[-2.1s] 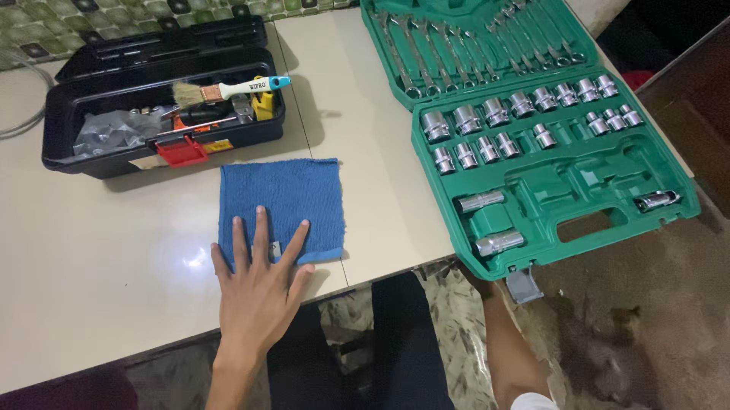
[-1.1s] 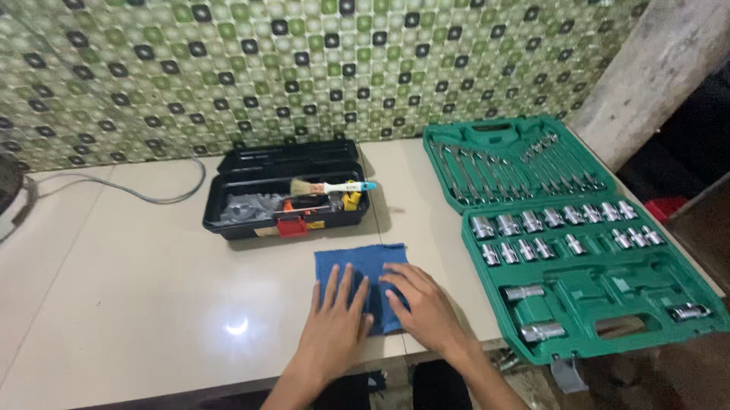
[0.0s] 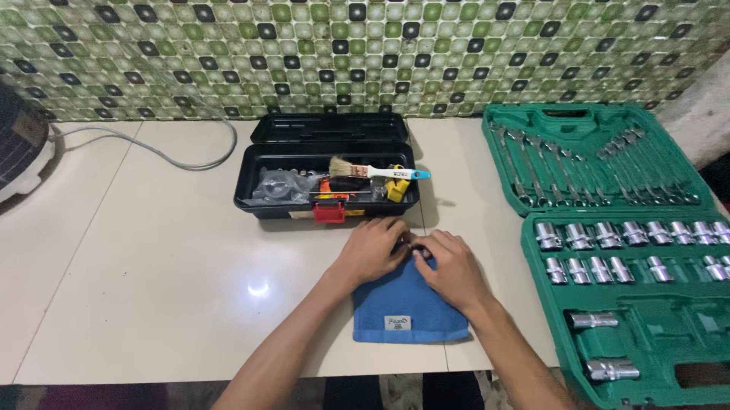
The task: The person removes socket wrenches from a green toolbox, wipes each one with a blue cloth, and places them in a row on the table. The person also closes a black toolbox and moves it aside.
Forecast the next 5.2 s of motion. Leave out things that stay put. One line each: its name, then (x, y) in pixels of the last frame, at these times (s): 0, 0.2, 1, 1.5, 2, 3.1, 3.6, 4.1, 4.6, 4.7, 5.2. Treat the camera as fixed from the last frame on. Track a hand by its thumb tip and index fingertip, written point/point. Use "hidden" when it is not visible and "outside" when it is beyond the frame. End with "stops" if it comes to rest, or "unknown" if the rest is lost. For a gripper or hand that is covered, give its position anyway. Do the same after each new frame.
blue cloth: (406, 305) (409, 305) (401, 302) (408, 300) (406, 304) (406, 304) (406, 304) (422, 288) (434, 310) (430, 309) (425, 309)
chrome socket: (547, 236) (547, 236) (547, 236) (547, 236) (541, 241) (446, 275) (421, 252) (406, 236) hidden hidden hidden
left hand: (406, 250)/(403, 236) (404, 249)/(402, 237) (406, 246)/(406, 239) (406, 251)/(410, 243) (403, 252)/(406, 242) (401, 252)/(410, 229) (425, 264)/(425, 241) (417, 247)/(416, 228) (441, 323)/(443, 283) (433, 319)/(435, 283) (428, 315)/(435, 281)
right hand: (416, 256)/(415, 245) (415, 259)/(416, 250) (416, 282)/(427, 255) (475, 303)/(464, 287) (553, 260)/(542, 221) (468, 267)/(452, 259) (447, 260)/(440, 260) (409, 312)/(411, 295) (445, 310)/(452, 286) (439, 306)/(442, 285) (444, 296)/(429, 286)

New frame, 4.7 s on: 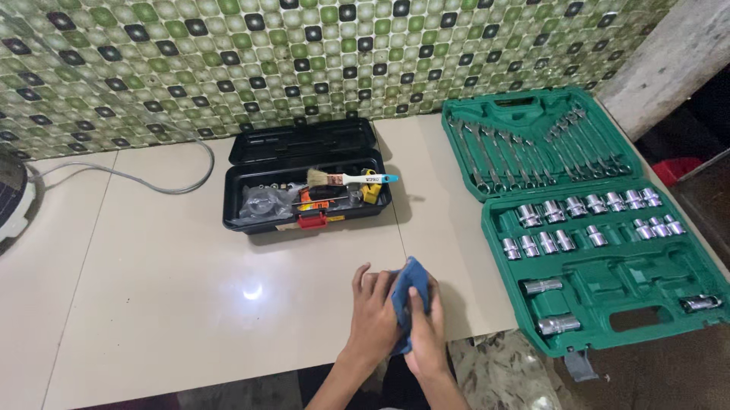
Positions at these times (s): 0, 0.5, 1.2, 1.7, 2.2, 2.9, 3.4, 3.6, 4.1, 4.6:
blue cloth: (408, 294) (405, 294) (400, 284) (397, 284) (394, 288) (397, 292) (404, 297) (390, 308) stops
chrome socket: hidden hidden hidden hidden (382, 292) (293, 261) (276, 256) (278, 257) (285, 259) (285, 259)
left hand: (406, 303)/(404, 270) (401, 300)/(404, 269) (402, 289)/(396, 252) (403, 304)/(396, 270) (385, 311)/(376, 273) (310, 274)/(299, 246) (286, 269)/(278, 243) (286, 271)/(279, 245) (237, 229)/(228, 214) (239, 148)/(249, 158)
right hand: (412, 291)/(415, 271) (419, 281)/(404, 273) (416, 284)/(408, 273) (404, 286)/(405, 267) (403, 279)/(390, 277) (421, 275)/(401, 271) (429, 280)/(403, 274) (402, 284)/(393, 278) (385, 220)/(400, 190) (365, 209)/(389, 175)

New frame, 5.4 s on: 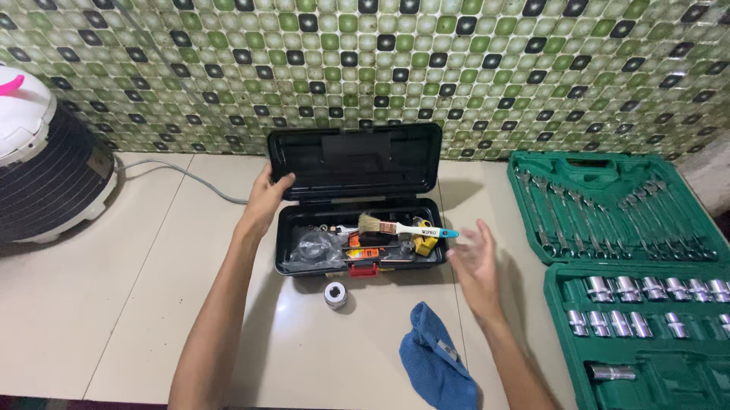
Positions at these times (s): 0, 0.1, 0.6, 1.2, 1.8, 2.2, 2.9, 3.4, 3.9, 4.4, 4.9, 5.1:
blue cloth: (436, 360) (436, 360) (436, 360) (436, 360) (436, 360) (436, 360) (418, 342) (393, 345) (417, 352) (439, 351) stops
black toolbox with red latch: (359, 225) (362, 227) (357, 226) (355, 235) (358, 227) (343, 168) (342, 175) stops
paintbrush with white handle: (407, 229) (407, 229) (381, 230) hidden hidden hidden hidden hidden hidden hidden hidden hidden
chrome socket: (335, 295) (335, 295) (335, 295) (335, 295) (335, 295) (335, 295) (319, 277) (299, 256) (294, 259) stops
left hand: (293, 176)/(294, 159) (286, 163)/(290, 154) (253, 158)/(279, 153) (276, 219)/(281, 208) (297, 251)/(276, 215) (285, 177)/(265, 160) (321, 296)/(321, 270) (327, 294)/(306, 255) (433, 375)/(441, 346) (454, 378)/(466, 354) stops
right hand: (444, 253)/(469, 220) (450, 247)/(463, 220) (429, 236)/(432, 223) (427, 241)/(422, 215) (424, 248)/(441, 216) (402, 196)/(419, 180) (408, 373)/(411, 338) (391, 391)/(391, 352) (549, 363)/(539, 340) (602, 314)/(589, 275) (604, 313)/(601, 280) (602, 312)/(607, 278)

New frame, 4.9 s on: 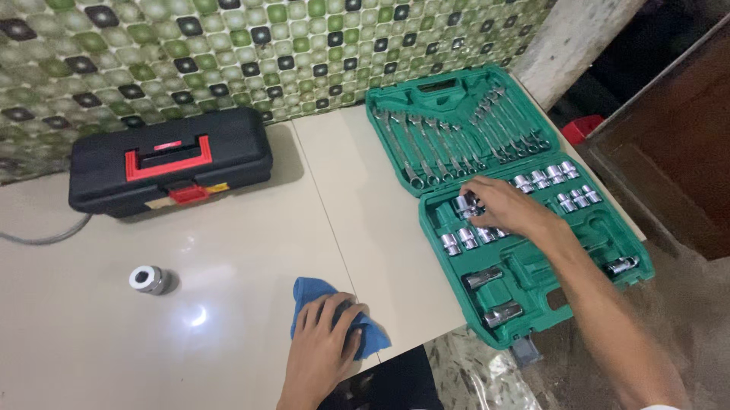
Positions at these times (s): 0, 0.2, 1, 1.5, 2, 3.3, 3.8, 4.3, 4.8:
blue cloth: (335, 317) (336, 317) (325, 322) (360, 332) (344, 314) (353, 307) (358, 325) (351, 300) (330, 296)
chrome socket: (467, 205) (467, 205) (323, 330) (324, 329) (344, 330) (326, 322) (345, 342) (338, 322) (280, 317)
left hand: (357, 335)/(360, 309) (358, 334)/(360, 308) (332, 342)/(316, 312) (332, 346)/(318, 313) (359, 346)/(333, 313) (337, 340)/(308, 308) (351, 355)/(337, 317) (338, 337)/(327, 296) (288, 337)/(275, 306)
right hand: (473, 224)/(464, 195) (470, 224)/(467, 192) (354, 320)/(347, 304) (381, 318)/(369, 317) (370, 323)/(358, 307) (367, 334)/(356, 323) (366, 322)/(362, 310) (359, 309)/(358, 290) (304, 347)/(300, 286)

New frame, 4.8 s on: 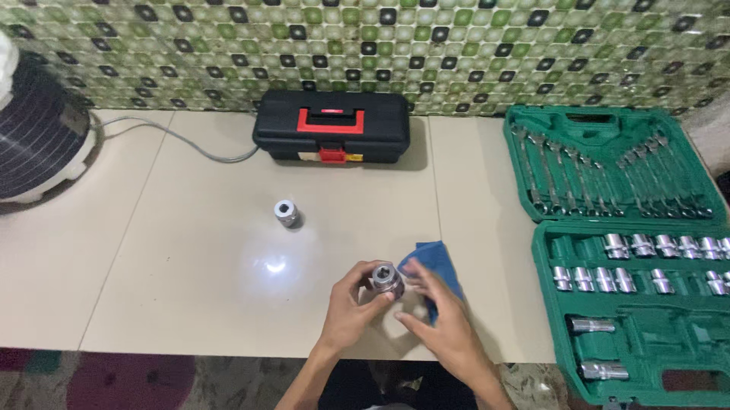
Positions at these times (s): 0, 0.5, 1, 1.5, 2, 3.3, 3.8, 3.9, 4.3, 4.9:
blue cloth: (435, 273) (435, 273) (435, 273) (435, 273) (428, 261) (487, 309) (489, 308) (490, 309) (508, 313) (491, 312)
chrome socket: (386, 279) (352, 232) (318, 212) stops
chrome socket: (616, 246) (616, 246) (616, 246) (616, 246) (616, 246) (631, 251) (633, 247) (640, 245) (536, 304) (437, 288)
left hand: (391, 297)/(387, 266) (318, 243)/(298, 195) (293, 224)/(286, 202) (295, 227)/(284, 199) (306, 301)/(281, 261) (458, 294)/(457, 284) (459, 292)/(457, 284) (463, 296)/(460, 283) (486, 329)/(507, 289) (439, 297)/(439, 269)
right hand: (403, 312)/(417, 258) (341, 251)/(346, 223) (310, 228)/(312, 203) (307, 228)/(311, 198) (410, 282)/(406, 269) (654, 271)/(627, 237) (640, 269)/(636, 234) (637, 271)/(641, 235) (546, 325)/(548, 282) (470, 316)/(477, 297)

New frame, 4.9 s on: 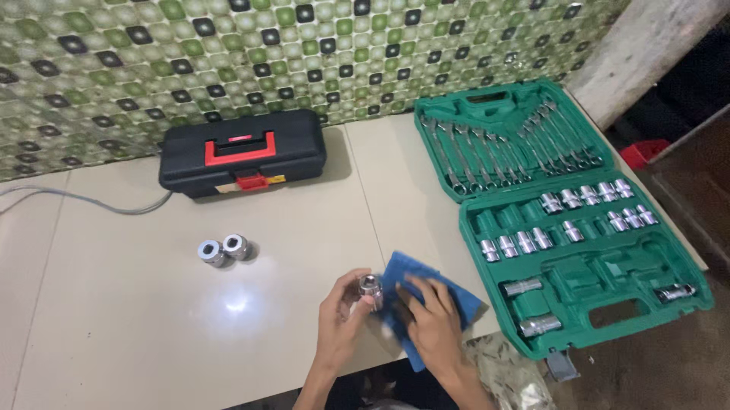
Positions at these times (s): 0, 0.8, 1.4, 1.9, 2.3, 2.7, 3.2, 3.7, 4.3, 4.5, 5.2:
blue cloth: (424, 298) (392, 322) (380, 325) (364, 322) (383, 323) (377, 329) (373, 330) (368, 286) stops
chrome socket: (370, 289) (368, 320) (365, 308) (364, 304) (363, 301) (340, 304) (333, 305) (327, 306) (319, 275) (284, 250) (263, 241)
left hand: (371, 298)/(367, 271) (388, 323)/(376, 292) (375, 323)/(364, 290) (359, 318)/(355, 299) (370, 322)/(367, 295) (361, 315)/(337, 284) (363, 330)/(357, 306) (342, 314)/(327, 292) (300, 323)/(272, 290) (295, 322)/(274, 298) (288, 319)/(271, 298)
right hand: (406, 308)/(408, 288) (400, 306)/(387, 292) (398, 303)/(384, 295) (369, 320)/(365, 297) (399, 311)/(385, 295) (393, 310)/(385, 299) (376, 318)/(377, 300) (374, 305)/(387, 269) (316, 293)/(321, 264) (285, 265)/(286, 237) (264, 257)/(264, 232)

